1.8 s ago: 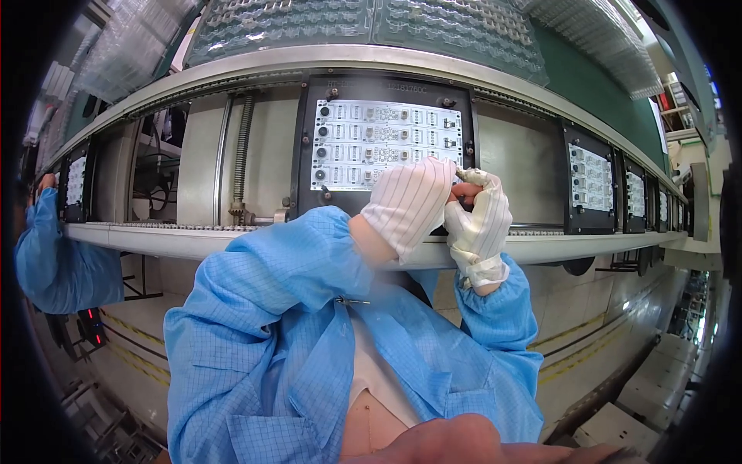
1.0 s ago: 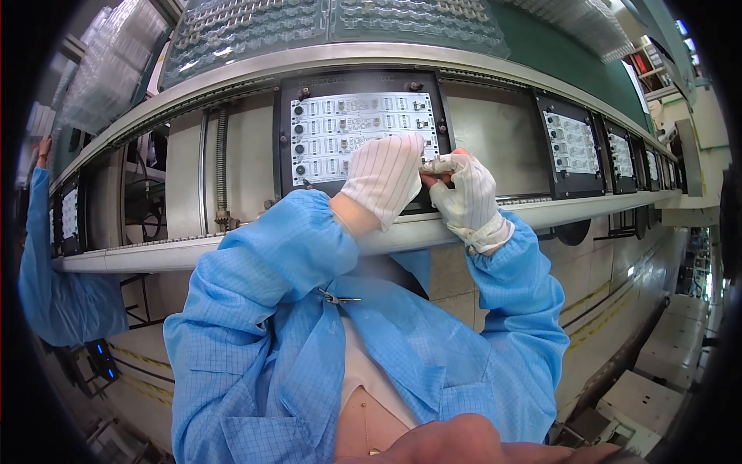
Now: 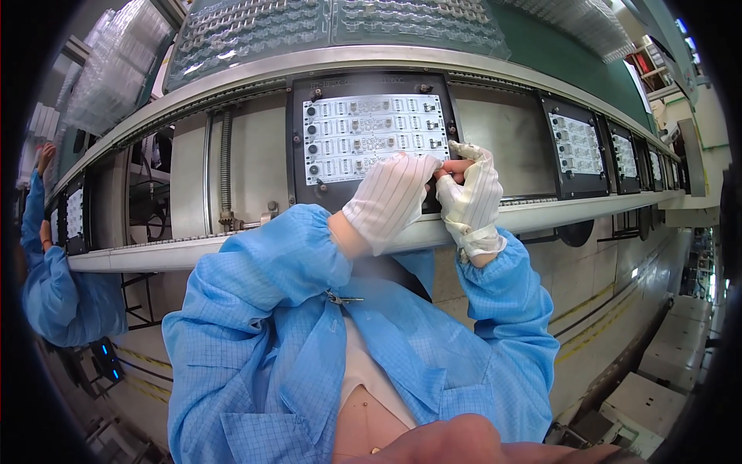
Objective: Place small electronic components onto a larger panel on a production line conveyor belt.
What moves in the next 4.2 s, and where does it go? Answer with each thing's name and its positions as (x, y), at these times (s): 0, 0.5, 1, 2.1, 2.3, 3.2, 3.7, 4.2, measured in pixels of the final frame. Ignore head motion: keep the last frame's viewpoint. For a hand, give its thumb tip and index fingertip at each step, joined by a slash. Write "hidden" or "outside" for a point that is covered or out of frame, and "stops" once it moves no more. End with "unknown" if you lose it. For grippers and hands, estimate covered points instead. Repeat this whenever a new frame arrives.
mint green strip tool: hidden (415, 195) (409, 199) (414, 181) (432, 164) (409, 164) (392, 164) (299, 56)
left hand: (425, 183)/(432, 167) (314, 207)/(327, 192) (299, 235)/(312, 220) (336, 204)/(351, 183) (401, 196)/(418, 166) (461, 144)/(451, 139) (341, 128)/(367, 102) (259, 111)/(294, 84)
right hand: (440, 171)/(458, 147) (438, 167)/(460, 144) (429, 199)/(418, 160) (448, 174)/(453, 136) (444, 170)/(449, 133) (461, 141)/(469, 117) (460, 151)/(452, 106) (358, 62)/(321, 34)

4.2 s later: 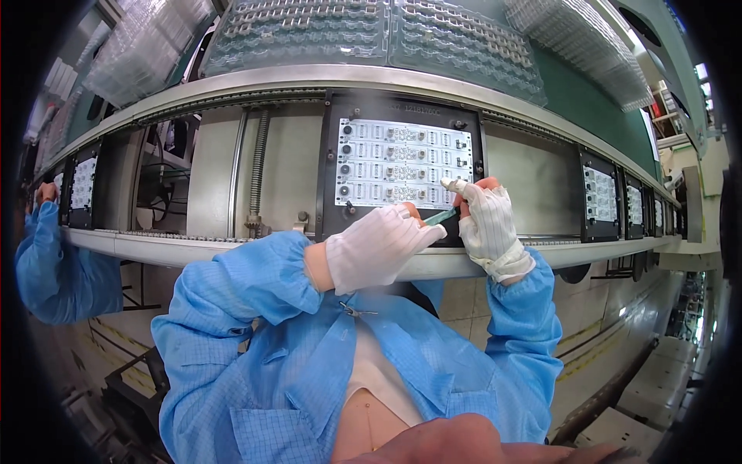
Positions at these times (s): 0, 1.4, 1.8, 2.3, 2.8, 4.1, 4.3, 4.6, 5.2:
mint green strip tool: (438, 217) (469, 331) stops
small square metal component: hidden hidden hidden (531, 237) (516, 250) hidden hidden hidden (486, 273)
left hand: (404, 257)/(436, 243) (335, 130)/(351, 116) (397, 242)/(423, 226) (400, 253)/(421, 242) (395, 254)/(414, 246) (413, 262)/(434, 250) (419, 261)/(439, 253) (414, 263)/(439, 258) (402, 259)/(426, 251)
right hand: (473, 218)/(451, 192) (556, 162)/(564, 140) (566, 137)/(562, 115) (531, 217)/(530, 201) (513, 235)/(520, 217) (499, 258)/(488, 240) (508, 258)/(498, 236) (511, 259)/(493, 240) (516, 236)/(519, 210)

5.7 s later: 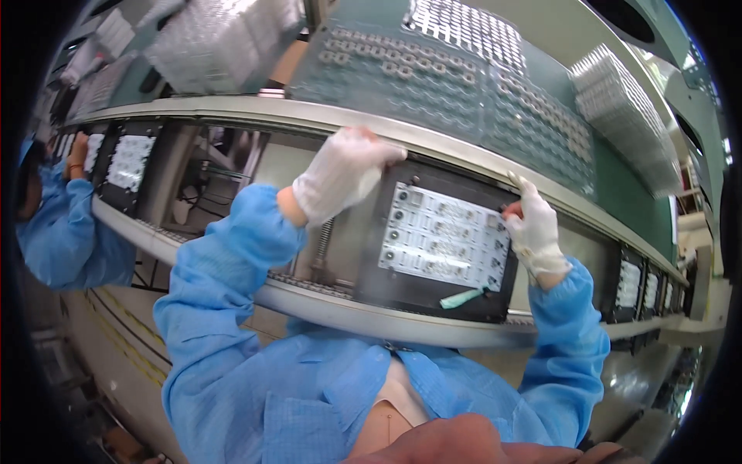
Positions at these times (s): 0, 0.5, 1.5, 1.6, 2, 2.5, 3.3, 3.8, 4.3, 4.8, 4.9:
small square metal component: hidden hidden hidden (491, 150) (479, 195) (468, 209) (468, 211) hidden hidden hidden hidden
left hand: (374, 159)/(393, 146) (306, 59)/(324, 52) (347, 206)/(368, 186) (368, 208)/(387, 189) (365, 201)/(388, 189) (355, 205)/(383, 193) (369, 209)/(395, 198) (366, 186)/(390, 166) (369, 201)/(390, 185) (357, 219)/(389, 204) (353, 222)/(386, 204)
right hand: (512, 211)/(514, 176) (559, 173)/(564, 148) (492, 128)/(483, 103) (491, 154)/(486, 134) (487, 196)/(485, 186) (474, 202)/(468, 185) (471, 220)/(483, 185) (479, 237)/(472, 214) (497, 248)/(485, 214) (500, 252)/(478, 225) (498, 253)/(476, 226)

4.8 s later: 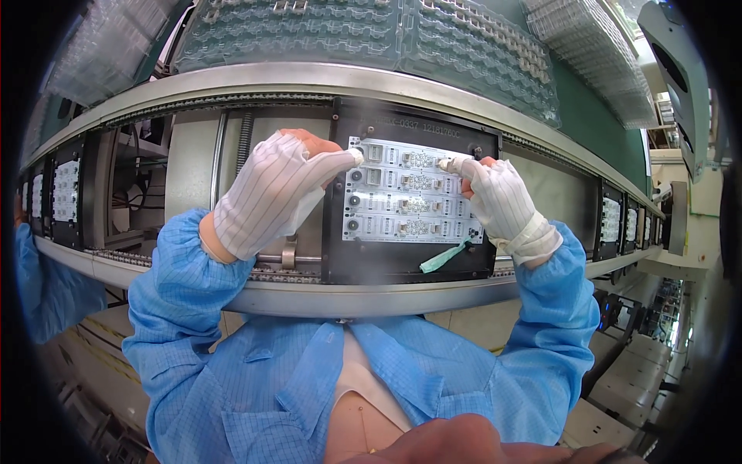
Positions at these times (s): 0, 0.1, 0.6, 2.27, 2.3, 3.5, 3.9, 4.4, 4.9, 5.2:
small square metal component: hidden hidden hidden (483, 103) (478, 107) hidden hidden hidden hidden (433, 209)
left hand: (316, 178)/(349, 156) (313, 182)/(346, 157) (285, 61)/(302, 41) (296, 193)/(325, 171) (295, 193)/(325, 171) (313, 186)/(331, 155) (306, 181)/(326, 159) (301, 188)/(326, 166) (327, 3)/outside outside
right hand: (475, 189)/(449, 164) (474, 191)/(447, 165) (490, 184)/(482, 155) (489, 105)/(499, 60) (482, 111)/(493, 64) (443, 205)/(418, 167) (446, 205)/(416, 174) (444, 200)/(411, 172) (457, 192)/(438, 163) (527, 96)/(522, 69)

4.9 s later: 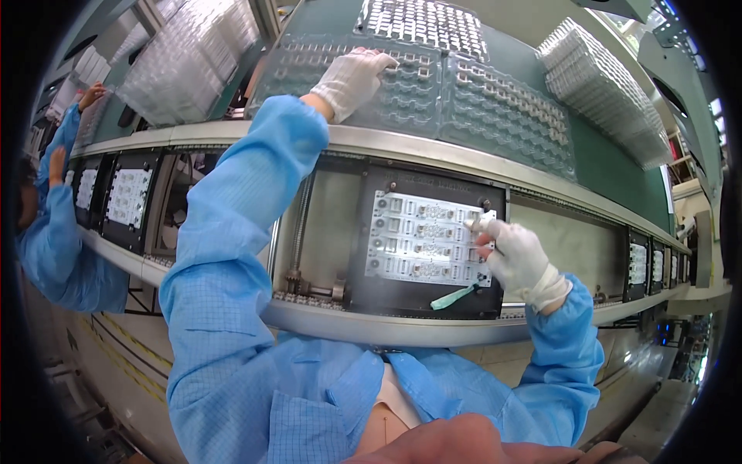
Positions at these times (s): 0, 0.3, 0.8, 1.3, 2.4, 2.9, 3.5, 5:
small square metal component: hidden hidden hidden (505, 166) (459, 180) (463, 186) hidden (472, 261)
left hand: (378, 72)/(390, 62) (372, 63)/(390, 57) (377, 211)/(403, 195) (368, 254)/(389, 241) (323, 252)/(347, 236) (333, 256)/(362, 245) (360, 206)/(380, 190) (372, 202)/(391, 190)
right hand: (487, 247)/(472, 221) (551, 156)/(545, 131) (562, 135)/(555, 110) (516, 172)/(509, 145) (459, 187)/(467, 173) (463, 196)/(472, 179) (479, 274)/(457, 245) (508, 243)/(496, 213)

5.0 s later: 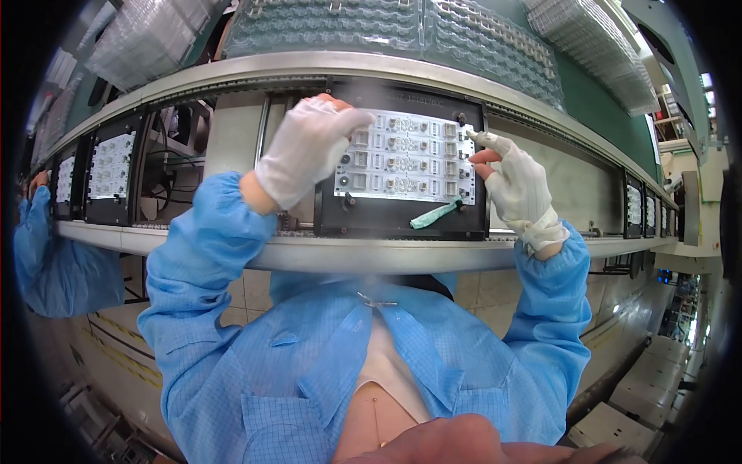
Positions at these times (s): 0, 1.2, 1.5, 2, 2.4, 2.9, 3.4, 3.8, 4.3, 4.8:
left hand: (349, 134)/(368, 121) (363, 152)/(395, 140) (371, 144)/(402, 132) (374, 135)/(407, 127) (390, 126)/(408, 120) (387, 147)/(409, 137) (380, 162)/(404, 155) (369, 167)/(395, 160) (382, 178)/(406, 168) (352, 145)/(379, 139)
right hand: (486, 170)/(472, 141) (454, 160)/(437, 137) (482, 173)/(459, 143) (482, 175)/(461, 151) (480, 157)/(460, 115) (476, 155)/(455, 121) (463, 167)/(449, 141) (457, 180)/(438, 156) (477, 209)/(451, 183) (469, 96)/(437, 69)

